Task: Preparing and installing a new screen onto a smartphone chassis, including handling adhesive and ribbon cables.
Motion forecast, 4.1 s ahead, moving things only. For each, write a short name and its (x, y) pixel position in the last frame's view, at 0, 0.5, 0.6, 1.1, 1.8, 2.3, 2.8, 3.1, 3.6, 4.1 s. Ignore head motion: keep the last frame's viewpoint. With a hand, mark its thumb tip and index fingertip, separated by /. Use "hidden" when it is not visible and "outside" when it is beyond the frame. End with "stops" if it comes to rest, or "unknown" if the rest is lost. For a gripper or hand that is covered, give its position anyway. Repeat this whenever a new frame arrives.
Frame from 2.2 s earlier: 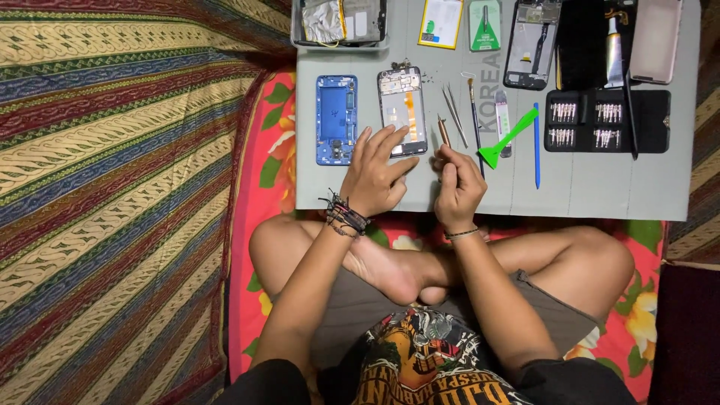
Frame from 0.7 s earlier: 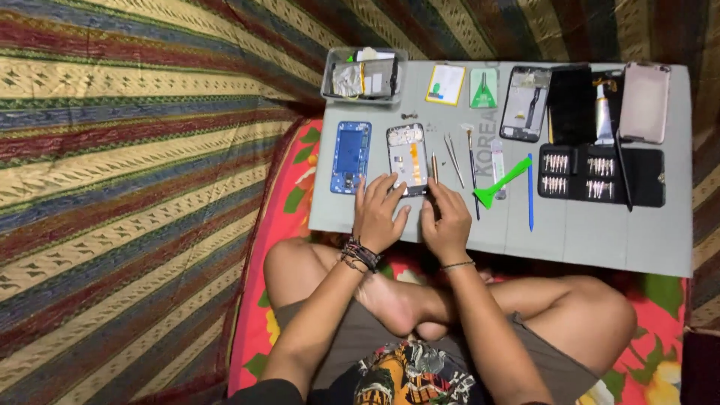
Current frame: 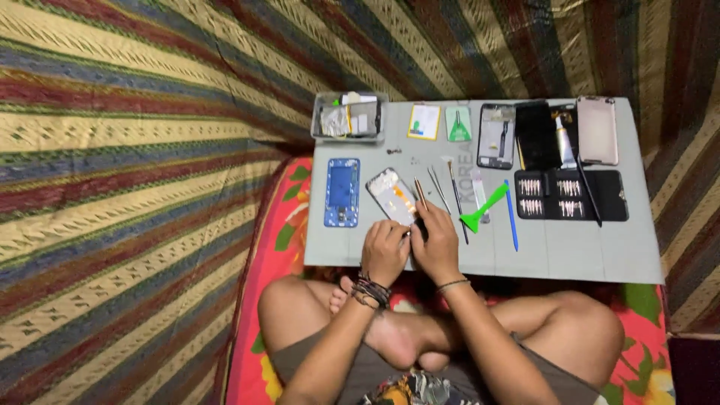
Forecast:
phone screen assembly with orange ribbon cable: (394, 198) (394, 197) (396, 196) (402, 196) (401, 196) (394, 190) (399, 182) stops
copper-colored precision screwdriver: (422, 196) (419, 194) (422, 191) (437, 185) (446, 176) (443, 188) (443, 204) (423, 200) (409, 197) (404, 198)
left hand: (407, 236)/(408, 231) (376, 206)/(374, 178) (374, 208)/(375, 173) (375, 209)/(385, 174) (381, 228)/(378, 191) (404, 223)/(378, 187) (402, 218)/(391, 189) (398, 216)/(386, 192) (400, 218)/(386, 187) (400, 218)/(380, 179)
right hand: (413, 225)/(417, 202) (411, 227)/(415, 200) (418, 223)/(418, 196) (428, 216)/(431, 193) (448, 210)/(441, 187) (440, 209)/(437, 192) (442, 200)/(441, 194) (428, 197)/(431, 188) (410, 192)/(411, 184) (405, 191)/(407, 184)

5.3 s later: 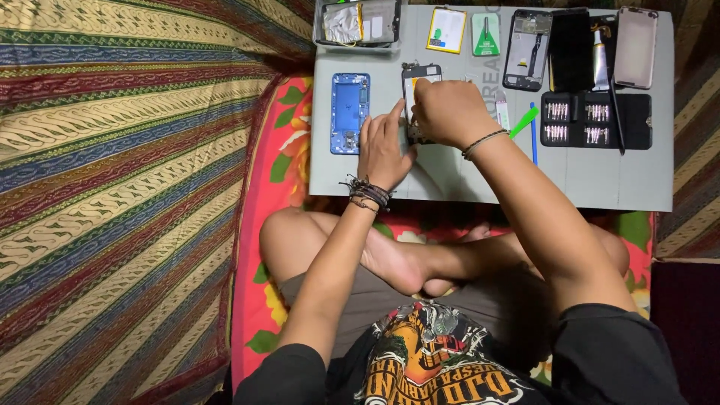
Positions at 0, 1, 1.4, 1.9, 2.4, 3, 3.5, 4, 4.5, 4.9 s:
left hand: (415, 147)/(400, 100) (417, 146)/(403, 106) (412, 149)/(402, 106) (413, 149)/(401, 108) (412, 149)/(401, 109) (411, 152)/(400, 124) (411, 150)/(402, 131) (412, 146)/(400, 131) stops
right hand: (422, 104)/(429, 102) (434, 120)/(440, 117) (427, 118)/(430, 115) (425, 109)/(435, 112) (415, 107)/(428, 110) (401, 113)/(403, 106) (407, 115)/(404, 108) (409, 109)/(413, 107) (408, 111)/(403, 101) (409, 113)/(404, 105)

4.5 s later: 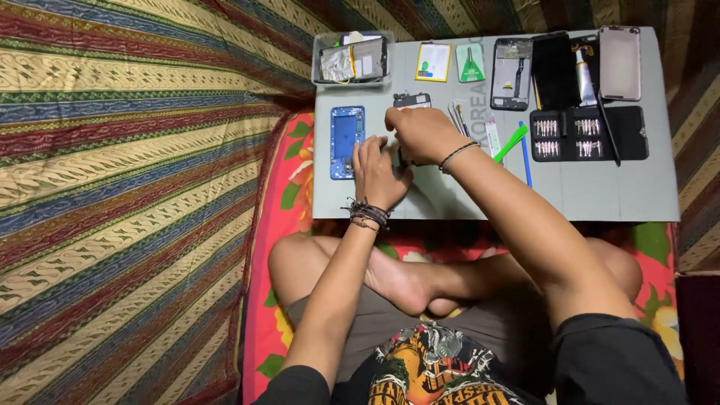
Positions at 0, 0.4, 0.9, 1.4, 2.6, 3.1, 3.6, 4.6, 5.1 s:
copper-colored precision screwdriver: hidden hidden hidden hidden (430, 167) (445, 158) (441, 158) (445, 150) (444, 151)
left hand: (409, 168)/(396, 151) (408, 169)/(394, 151) (408, 167)/(396, 149) (404, 169)/(396, 147) (399, 157)/(399, 154) (358, 151)/(355, 150) (349, 137)/(344, 135) (414, 164)/(405, 144) (415, 164)/(408, 151)
right hand: (402, 136)/(396, 127) (402, 138)/(398, 131) (407, 138)/(400, 131) (415, 141)/(413, 135) (429, 170)/(427, 165) (448, 160)/(445, 156) (445, 160)/(443, 158) (446, 147)/(443, 148) (445, 147)/(444, 151)

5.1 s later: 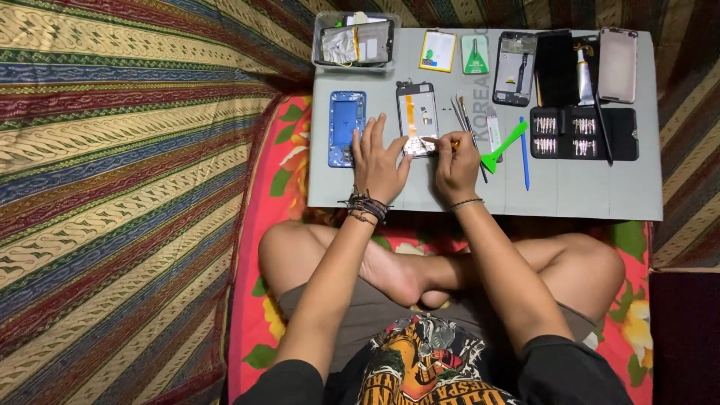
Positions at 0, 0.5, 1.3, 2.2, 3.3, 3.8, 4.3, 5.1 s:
copper-colored precision screwdriver: (442, 142) (437, 141) (424, 131) (408, 134) (410, 138) (410, 138) (421, 131) (444, 150)
right hand: (444, 137)/(442, 142) (441, 137)/(440, 142) (425, 116)/(439, 121) (422, 118)/(422, 121) (419, 124)/(414, 121) (425, 123)/(420, 123) (434, 129)/(426, 124) (451, 150)/(451, 145)

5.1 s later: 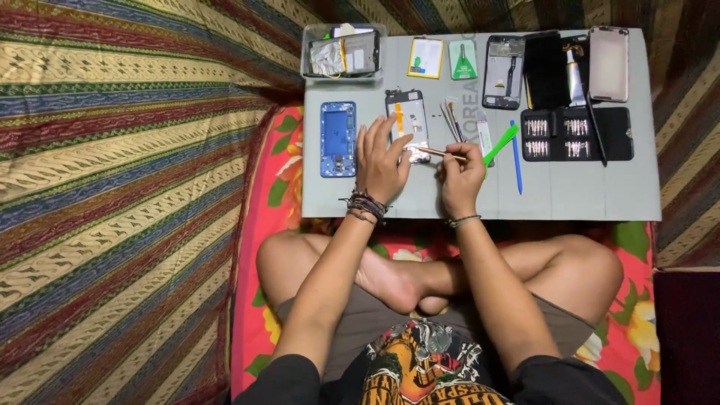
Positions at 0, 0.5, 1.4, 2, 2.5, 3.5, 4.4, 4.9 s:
left hand: (410, 149)/(411, 138) (410, 149)/(408, 149) (325, 128)/(323, 127) (363, 130)/(369, 123) (421, 159)/(411, 140) (418, 161)/(400, 132) stops
right hand: (448, 155)/(449, 149) (448, 156)/(448, 151) (443, 156)/(444, 152) (448, 148)/(454, 142) (456, 141)/(459, 134) (451, 138)/(462, 114) (428, 127)/(437, 127) (427, 134)/(432, 128)

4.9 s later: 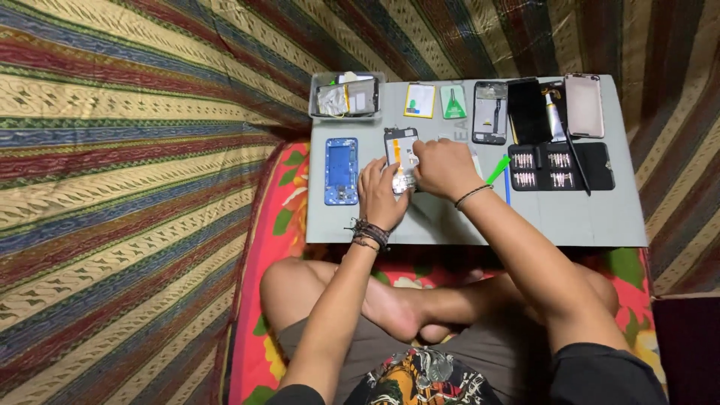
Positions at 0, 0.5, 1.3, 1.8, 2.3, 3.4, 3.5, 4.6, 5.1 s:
copper-colored precision screwdriver: hidden (418, 162) (423, 162) (438, 175) (440, 181) (438, 184) (435, 185) (441, 186) (445, 185)
left hand: (409, 190)/(398, 165) (409, 188)/(396, 165) (410, 187)/(399, 172) (410, 187)/(399, 173) (410, 187)/(399, 173) (414, 179)/(412, 173) (413, 178)/(412, 175) (330, 167)/(324, 163) (312, 164)/(311, 160)
right hand: (420, 162)/(425, 157) (425, 162)/(421, 157) (425, 163)/(424, 160) (442, 181)/(437, 178) (443, 187)/(439, 184) (443, 189)/(439, 186) (442, 190)/(438, 187) (446, 189)/(443, 186) (448, 187)/(447, 182)

